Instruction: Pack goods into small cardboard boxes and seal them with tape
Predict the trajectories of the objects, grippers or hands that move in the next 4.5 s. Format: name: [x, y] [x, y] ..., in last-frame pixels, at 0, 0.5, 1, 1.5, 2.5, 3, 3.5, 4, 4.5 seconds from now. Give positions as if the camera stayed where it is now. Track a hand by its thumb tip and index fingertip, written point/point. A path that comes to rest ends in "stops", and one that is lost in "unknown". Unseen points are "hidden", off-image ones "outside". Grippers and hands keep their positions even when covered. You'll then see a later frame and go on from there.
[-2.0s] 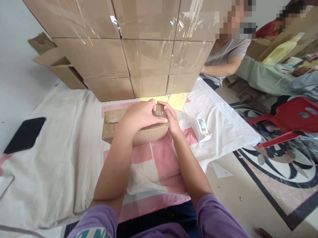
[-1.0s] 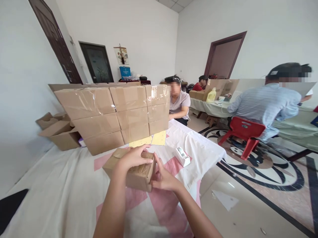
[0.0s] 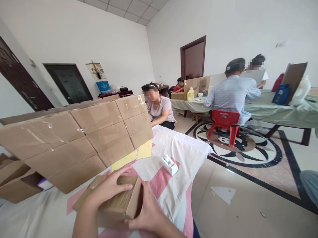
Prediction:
small taped cardboard box: [110, 201] [167, 128] [159, 129] [157, 129] [157, 129] hidden hidden hidden hidden
brown cardboard box with old tape on its flaps: [17, 183] [17, 183] [17, 183] [17, 183] [7, 184] outside [52, 190] [116, 189] [148, 190]
purple soft pack: [45, 183] [45, 183] [45, 183] [45, 183] [40, 181] [43, 191] [49, 207] [149, 155] [134, 194]
left hand: [129, 182]/[131, 168] [114, 167]/[113, 170] [127, 171]/[124, 177] [115, 167]/[117, 169] [26, 189]/outside [18, 195]/outside unknown
right hand: [126, 228]/[136, 183] [168, 138]/[178, 131] [160, 140]/[168, 128] unknown

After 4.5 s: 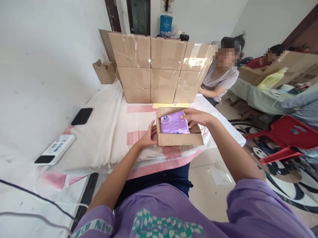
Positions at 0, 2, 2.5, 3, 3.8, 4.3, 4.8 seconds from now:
brown cardboard box with old tape on its flaps: [178, 130] [171, 131] [171, 131] [169, 131] [161, 124] [156, 121] [156, 121]
left hand: [160, 143]/[153, 119] [157, 127]/[153, 115] [157, 127]/[150, 115] [159, 125]/[161, 114] [158, 127]/[159, 122] [200, 139]/[209, 129] [200, 136]/[199, 120]

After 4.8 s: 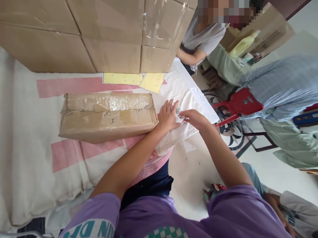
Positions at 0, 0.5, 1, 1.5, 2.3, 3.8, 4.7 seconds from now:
strip of clear tape: hidden hidden hidden hidden hidden [178, 122] [144, 177]
left hand: [180, 123]/[180, 102] [180, 123]/[178, 101] [182, 122]/[178, 103] [178, 123]/[178, 102] [180, 122]/[178, 102] [179, 123]/[178, 102] [146, 178]/[141, 180]

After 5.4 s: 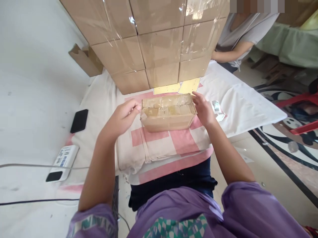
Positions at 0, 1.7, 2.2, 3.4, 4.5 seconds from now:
brown cardboard box with old tape on its flaps: [167, 113] [163, 111] [165, 109] [163, 108] [249, 64]
left hand: [140, 107]/[137, 114] [139, 95]/[135, 99] [141, 98]/[136, 102] [144, 99]/[141, 95] [146, 80]/[142, 82]
right hand: [203, 97]/[192, 95] [191, 100]/[179, 104] [186, 102]/[183, 94] [179, 106]/[179, 90] [244, 80]/[280, 68]

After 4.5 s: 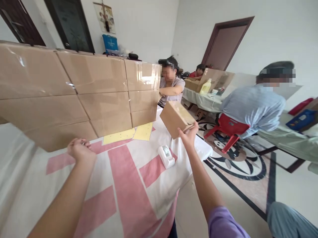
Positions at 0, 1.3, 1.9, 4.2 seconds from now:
brown cardboard box with old tape on its flaps: [177, 119] [164, 112] stops
brown cardboard box with notched flaps: hidden [6, 119] [17, 114] outside
left hand: [83, 136]/[77, 139] [87, 142]/[80, 138] [26, 125]/[26, 113] [8, 129]/outside
right hand: [178, 130]/[193, 122] [134, 124]/[135, 113] [11, 158]/[14, 164] [14, 123]/[33, 111]

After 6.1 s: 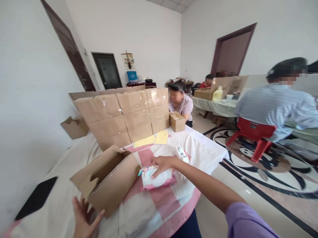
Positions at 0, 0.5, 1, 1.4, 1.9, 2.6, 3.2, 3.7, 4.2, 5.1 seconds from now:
brown cardboard box with notched flaps: hidden [131, 181] [139, 180] [133, 184] [134, 185] [137, 186] [140, 185] [138, 186] [136, 179] [134, 185]
pink and white soft pack: [157, 177] [178, 161] [131, 181] [138, 185] [138, 183] [138, 183] [151, 178] [133, 185] [133, 185] hidden
right hand: [154, 181]/[151, 166] [184, 150]/[170, 141] [130, 182]/[130, 171] [133, 190]/[136, 185] [152, 168]/[149, 161] [160, 165]/[153, 163] [160, 167]/[152, 163] [159, 170]/[152, 161] [160, 170]/[160, 153] [190, 154]/[187, 155]

